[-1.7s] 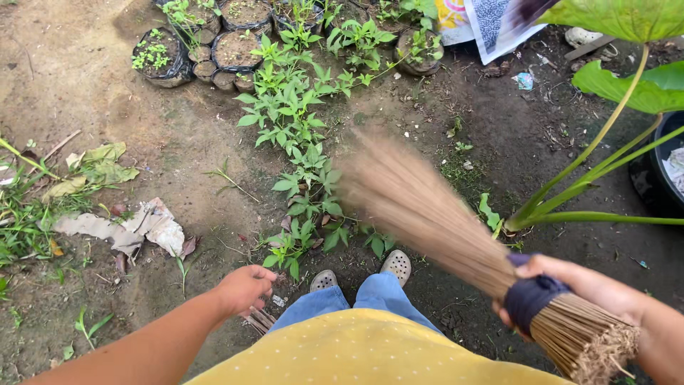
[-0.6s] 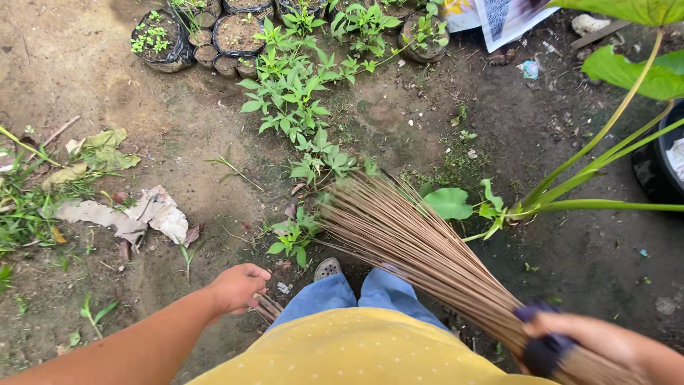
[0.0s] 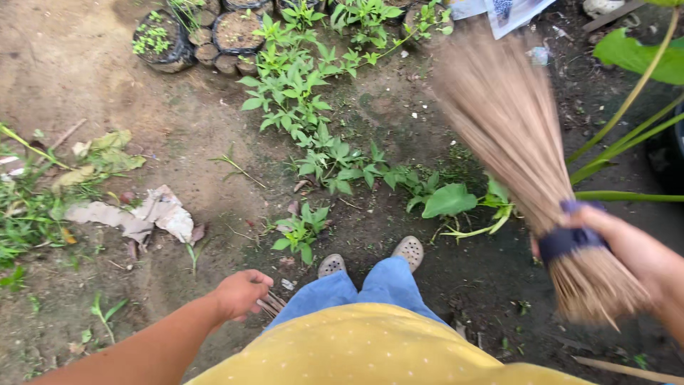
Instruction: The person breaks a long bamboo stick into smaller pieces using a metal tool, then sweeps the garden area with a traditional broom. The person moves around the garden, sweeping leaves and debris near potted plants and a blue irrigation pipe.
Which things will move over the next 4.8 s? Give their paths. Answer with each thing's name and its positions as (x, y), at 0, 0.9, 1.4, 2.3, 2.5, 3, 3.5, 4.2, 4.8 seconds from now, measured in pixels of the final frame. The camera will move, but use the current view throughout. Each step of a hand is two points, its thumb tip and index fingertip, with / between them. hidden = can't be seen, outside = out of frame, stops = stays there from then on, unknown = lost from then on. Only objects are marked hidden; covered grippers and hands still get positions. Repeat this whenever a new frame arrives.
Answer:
stick broom with purple binding: (529, 176) (387, 228) (268, 197) (272, 211) (277, 209) (281, 210) (281, 210) (244, 220) (257, 204)
trailing leafy vine: (344, 166) (344, 166) (344, 166) (335, 170) (337, 172) (355, 138) (352, 147) stops
short dark stick: hidden hidden hidden hidden hidden (406, 167) (394, 151) (276, 145) (213, 184)
left hand: (267, 290)/(272, 286) (288, 231)/(290, 236) (263, 179)/(252, 192) (270, 198)/(250, 210) (275, 196)/(255, 208) (278, 195)/(259, 203) (279, 195)/(259, 206) (238, 202)/(200, 220) (276, 183)/(239, 234)
right hand: (565, 224)/(543, 243) (416, 238)/(405, 265) (356, 179)/(359, 186) (357, 191)/(356, 175) (365, 180)/(366, 174) (395, 102)/(393, 102) (386, 158)/(393, 152) (289, 156)/(287, 144) (361, 229)/(332, 187)

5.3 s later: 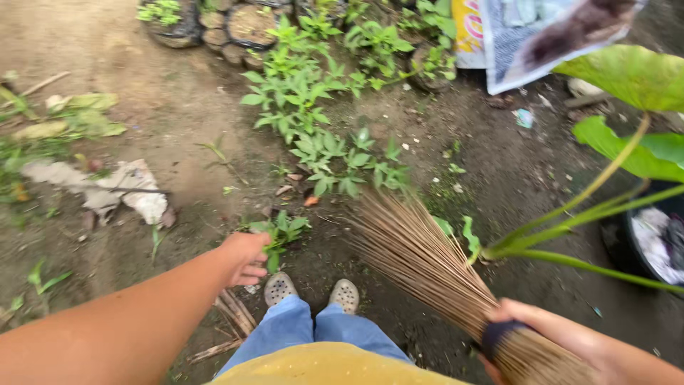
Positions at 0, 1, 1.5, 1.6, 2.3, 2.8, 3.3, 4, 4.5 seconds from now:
stick broom with purple binding: (454, 289) (277, 215) (186, 198) (158, 200) (134, 213) (124, 292) (248, 369) outside outside
small green leafy sprig: (280, 232) (280, 232) (280, 232) (280, 232) (280, 232) (280, 232) (254, 237) (161, 254) (149, 243)
left hand: (274, 238)/(269, 242) (179, 280)/(184, 276) (12, 279)/(27, 278) (11, 278)/(25, 273) (75, 285)/(88, 276) (109, 333)/(119, 322) (73, 287)/(91, 278) outside (26, 336)/(56, 322)
right hand: (481, 299)/(467, 313) (283, 208)/(289, 238) (198, 194)/(192, 225) (175, 191)/(169, 224) (153, 228)/(171, 254) (128, 287)/(132, 326) (256, 384)/outside outside outside

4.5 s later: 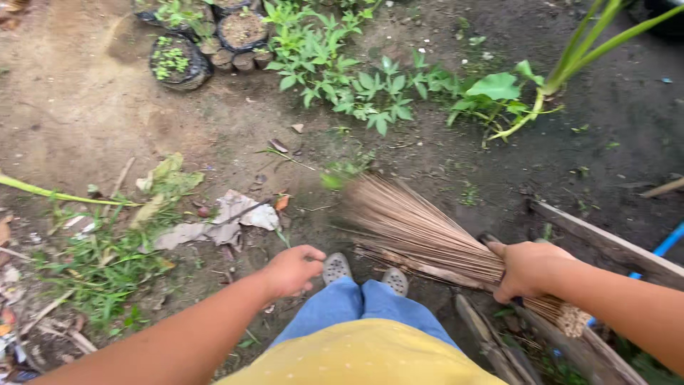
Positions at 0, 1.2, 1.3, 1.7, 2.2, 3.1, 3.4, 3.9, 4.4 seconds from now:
stick broom with purple binding: (454, 251) (529, 286) (491, 307) (425, 262) (404, 248) (388, 243) (389, 239) (383, 293) (468, 307)
small green leafy sprig: (344, 173) (408, 172) (394, 192) (385, 188) stops
left hand: (319, 268)/(322, 260) (309, 294)/(310, 290) (308, 297)/(309, 292) (300, 297)/(300, 292) (277, 314)/(278, 306) (286, 336)/(286, 328) (271, 330)/(272, 321) (233, 314)/(238, 306) (252, 298)/(258, 293)
right hand: (509, 297)/(502, 250) (552, 330)/(564, 310) (524, 346)/(525, 319) (478, 312)/(471, 273) (450, 254)/(456, 285) (398, 244)/(402, 273) (430, 254)/(428, 280) (428, 326)/(428, 337) (452, 314)/(455, 342)

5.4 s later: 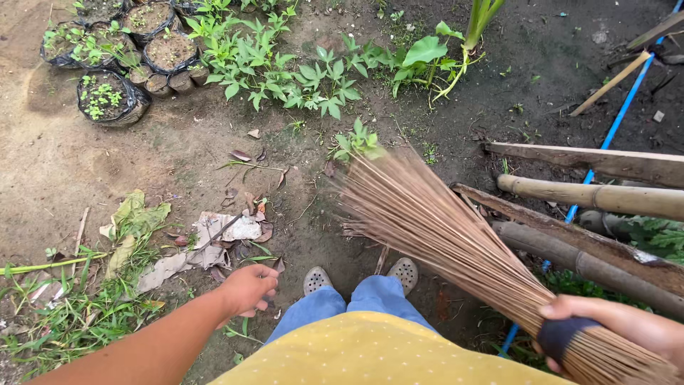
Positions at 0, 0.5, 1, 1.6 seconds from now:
stick broom with purple binding: (492, 278) (379, 259) (407, 174) (471, 179)
small green leafy sprig: (358, 142) (319, 162) stops
left hand: (277, 282)/(278, 277) (272, 295)/(274, 288) (231, 340)/(235, 333) (221, 293)/(225, 288)
right hand: (533, 303)/(536, 343) (422, 287)/(422, 289) (416, 213)/(429, 200) (450, 210)/(452, 232)

